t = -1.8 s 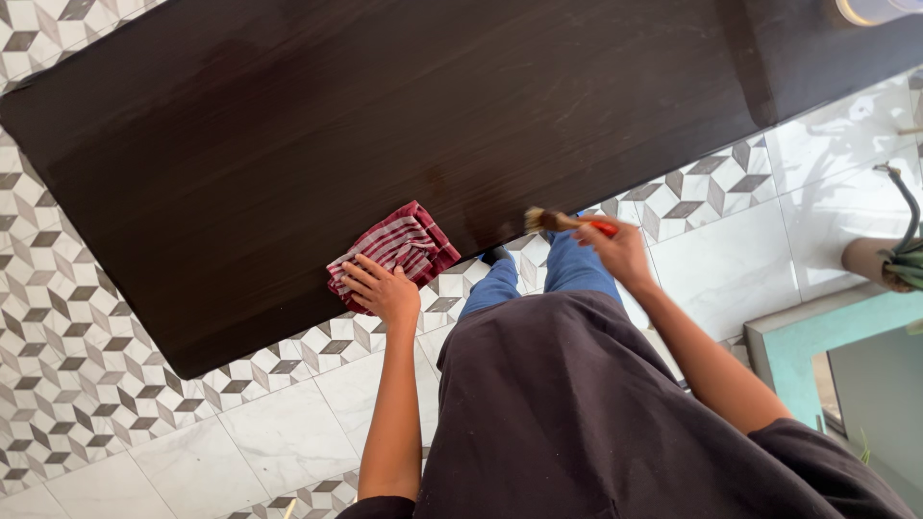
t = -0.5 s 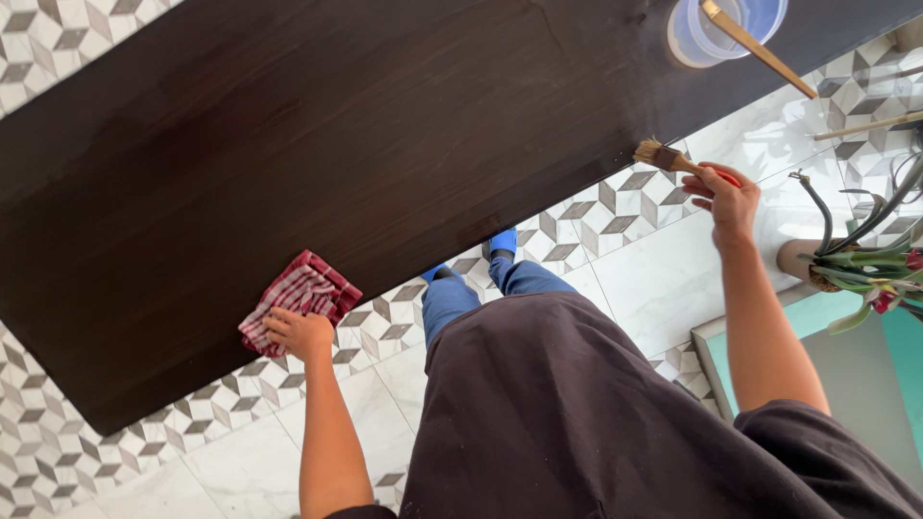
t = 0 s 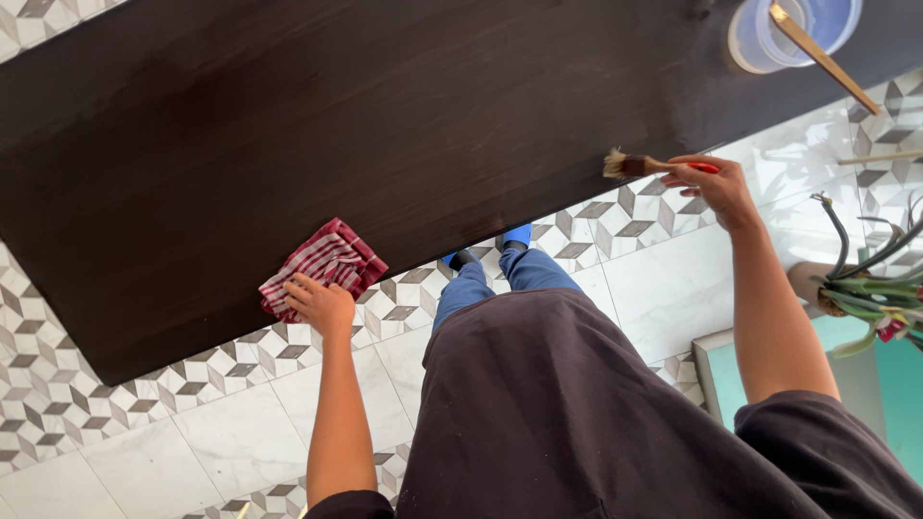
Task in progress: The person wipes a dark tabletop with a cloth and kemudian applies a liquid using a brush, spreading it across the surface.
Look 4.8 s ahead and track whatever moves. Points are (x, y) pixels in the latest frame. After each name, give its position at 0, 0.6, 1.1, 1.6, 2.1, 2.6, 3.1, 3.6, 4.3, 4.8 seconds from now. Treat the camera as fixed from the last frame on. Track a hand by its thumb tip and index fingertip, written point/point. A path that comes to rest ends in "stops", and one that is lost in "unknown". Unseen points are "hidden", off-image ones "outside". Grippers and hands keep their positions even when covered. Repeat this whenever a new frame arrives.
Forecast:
paintbrush with red-tipped handle: (656, 166) (541, 194) (429, 236) (412, 239) (461, 227) (549, 201) (637, 176) (710, 146) (655, 159) (546, 181)
right hand: (679, 167)/(674, 162) (558, 191)/(554, 184) (442, 233)/(440, 225) (424, 241)/(423, 231) (477, 235)/(477, 225) (566, 209)/(565, 201) (654, 185)/(653, 180) (728, 156)/(727, 151) (677, 163)/(675, 158) (565, 181)/(563, 175)

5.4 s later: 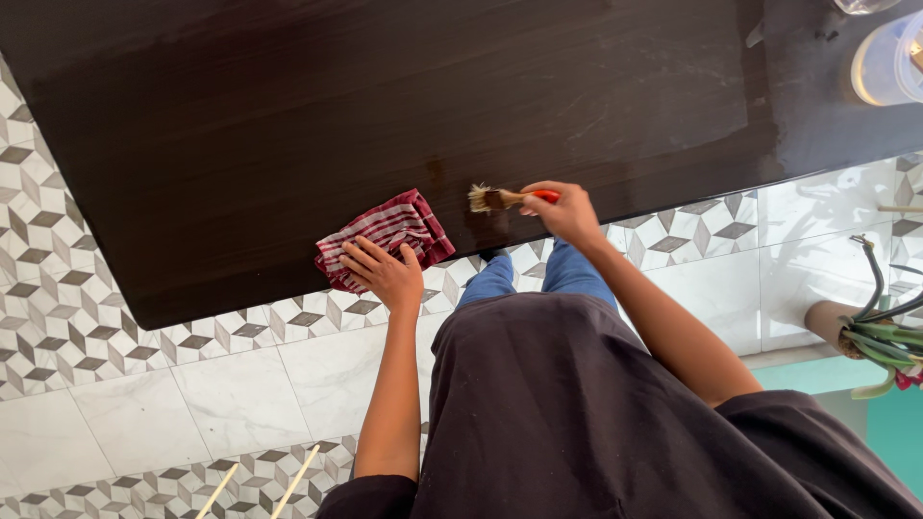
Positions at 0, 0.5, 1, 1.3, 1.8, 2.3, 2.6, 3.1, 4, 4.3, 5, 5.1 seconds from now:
paintbrush with red-tipped handle: (511, 198) (463, 205) (494, 200) (529, 197) (608, 188) (711, 177) (763, 162) (790, 147) (688, 161) (625, 168) (488, 179) (477, 183)
red and white plaid cloth: (384, 242) (360, 248) (362, 249) (363, 250) (365, 255) (365, 254) (365, 254) (366, 254) (364, 250) stops
right hand: (528, 198)/(525, 190) (476, 210)/(475, 201) (508, 205)/(507, 198) (545, 201)/(542, 194) (625, 197)/(622, 189) (729, 187)/(727, 183) (777, 175)/(774, 169) (811, 159)/(802, 153) (710, 169)/(705, 162) (649, 173)/(643, 166) (504, 179)/(501, 172) (492, 183)/(490, 176)

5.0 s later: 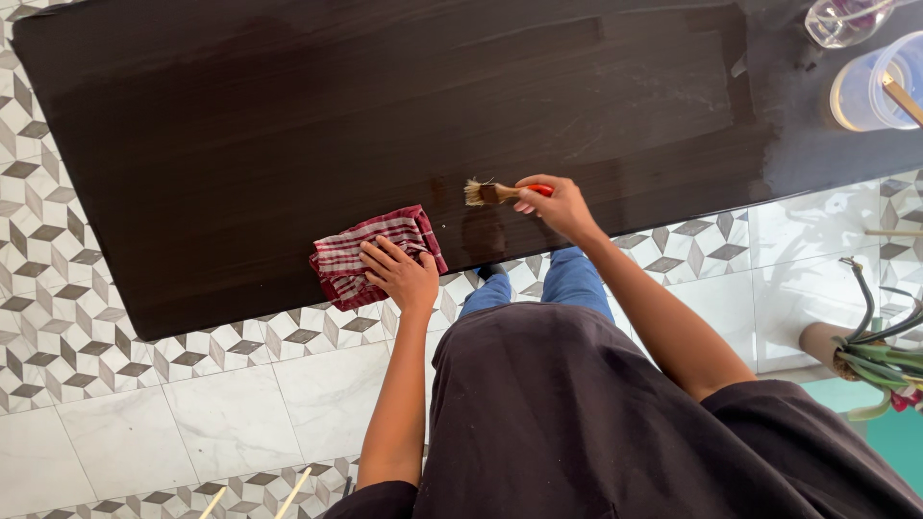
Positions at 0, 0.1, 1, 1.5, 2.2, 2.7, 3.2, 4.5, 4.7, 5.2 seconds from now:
paintbrush with red-tipped handle: (506, 192) (495, 196) (491, 189) (543, 182) (662, 164) (746, 149) (789, 135) (576, 160) (532, 166) (457, 182)
red and white plaid cloth: (378, 257) (377, 257) (368, 262) (359, 268) (359, 267) (359, 268) (359, 266) (347, 267) stops
left hand: (421, 253)/(375, 238) (421, 253)/(375, 238) (433, 248)/(380, 241) (426, 244)/(369, 245) (428, 245)/(371, 246) (425, 246)/(369, 246) (427, 245)/(370, 246) (417, 244)/(360, 245) stops
right hand: (522, 192)/(519, 185) (511, 196)/(507, 189) (495, 192)/(498, 189) (552, 184)/(553, 184) (678, 165)/(676, 164) (766, 150)/(764, 150) (811, 134)/(808, 135) (588, 157)/(585, 153) (542, 163)/(537, 160) (461, 179)/(457, 177)

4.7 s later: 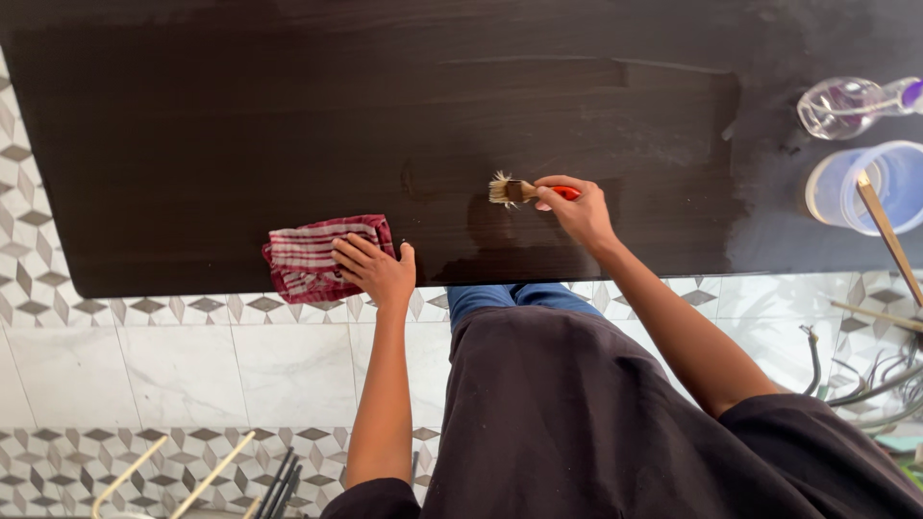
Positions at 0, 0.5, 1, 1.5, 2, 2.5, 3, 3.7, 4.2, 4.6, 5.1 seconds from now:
paintbrush with red-tipped handle: (531, 190) (453, 194) (430, 191) (503, 191) (574, 197) (673, 193) (770, 190) (726, 171) (622, 177) (537, 181) (468, 180)
red and white plaid cloth: (329, 258) (332, 261) (333, 262) (333, 262) (333, 266) (332, 265) (333, 264) (330, 264) (334, 267) (344, 264) (350, 262)
left hand: (404, 244)/(346, 237) (407, 245)/(349, 237) (408, 247)/(351, 239) (407, 249)/(351, 241) (407, 252)/(351, 245) (407, 251)/(350, 244) (406, 252)/(351, 244) (406, 252)/(351, 244) (408, 254)/(352, 246) (416, 256)/(361, 243) (419, 253)/(383, 218)
right hand: (541, 189)/(537, 185) (457, 192)/(454, 189) (436, 194)/(433, 185) (513, 195)/(510, 188) (589, 202)/(583, 194) (690, 200)/(686, 192) (791, 198)/(783, 192) (746, 174)/(740, 170) (640, 177)/(633, 172) (551, 182)/(546, 175) (477, 181)/(474, 174)

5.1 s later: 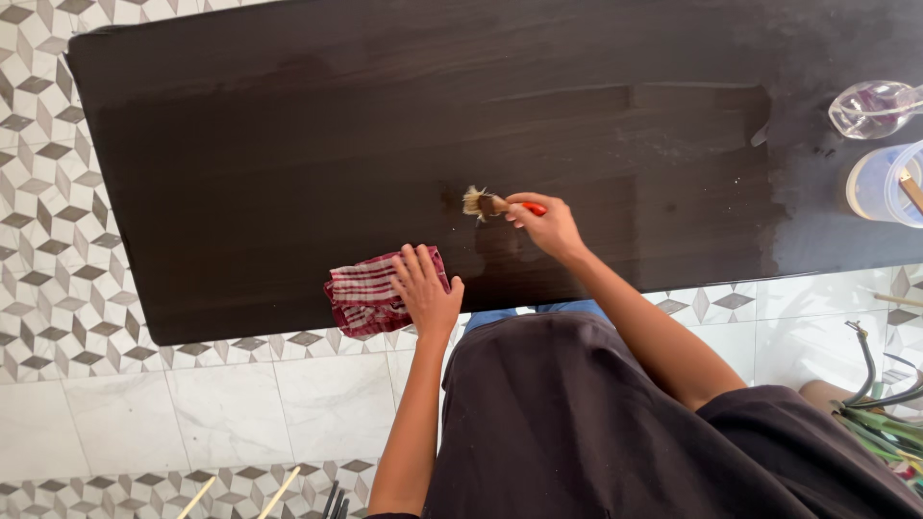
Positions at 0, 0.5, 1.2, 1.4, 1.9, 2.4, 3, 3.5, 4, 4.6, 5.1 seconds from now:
paintbrush with red-tipped handle: (502, 206) (455, 201) (538, 194) (577, 190) (675, 183) (748, 178) (765, 169) (700, 162) (593, 171) (482, 185) (444, 176)
red and white plaid cloth: (387, 291) (363, 288) stops
left hand: (455, 278)/(418, 247) (471, 272)/(450, 227) (470, 278)/(452, 227) (469, 277)/(452, 226) (468, 276)/(451, 227) (470, 275)/(450, 228) (469, 273)/(449, 226) stops
right hand: (512, 206)/(507, 199) (462, 203)/(460, 195) (550, 198)/(548, 190) (588, 197)/(586, 190) (689, 190)/(685, 185) (765, 184)/(759, 181) (782, 176)/(775, 172) (719, 164)/(713, 160) (609, 173)/(605, 168) (494, 186)/(489, 181) (444, 180)/(444, 178)

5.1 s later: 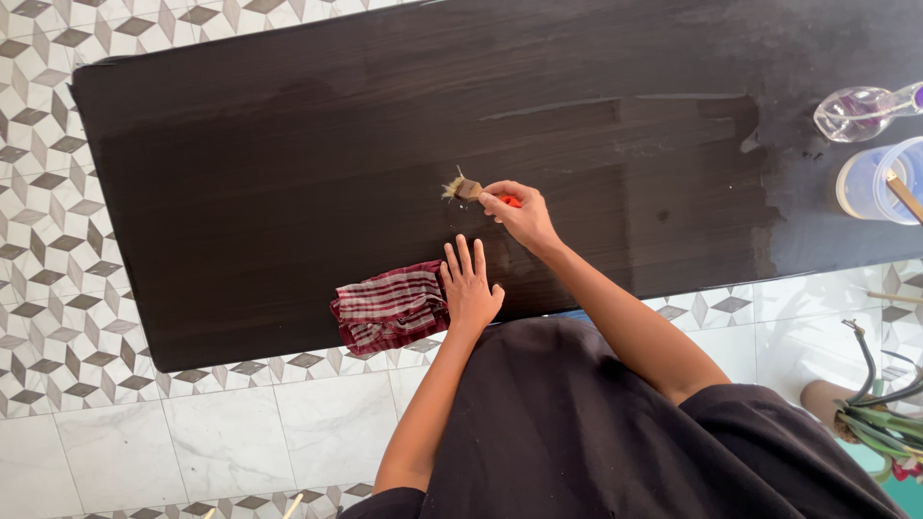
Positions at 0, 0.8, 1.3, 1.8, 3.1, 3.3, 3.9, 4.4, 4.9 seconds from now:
paintbrush with red-tipped handle: (482, 193) (518, 195) (569, 192) (632, 182) (788, 144) (762, 139) (661, 153) (567, 170) (491, 180)
left hand: (495, 287)/(474, 240) (496, 282)/(472, 238) (507, 271)/(459, 240) (513, 269)/(463, 242) (515, 268)/(465, 242) (517, 269)/(467, 243) (511, 274)/(468, 243) (503, 283)/(468, 243) (493, 287)/(465, 244)
right hand: (483, 198)/(481, 195) (524, 202)/(519, 199) (576, 198)/(569, 195) (641, 187)/(632, 184) (804, 147)/(791, 142) (781, 143)/(768, 139) (675, 156)/(665, 152) (578, 175)/(569, 170) (499, 186)/(491, 181)

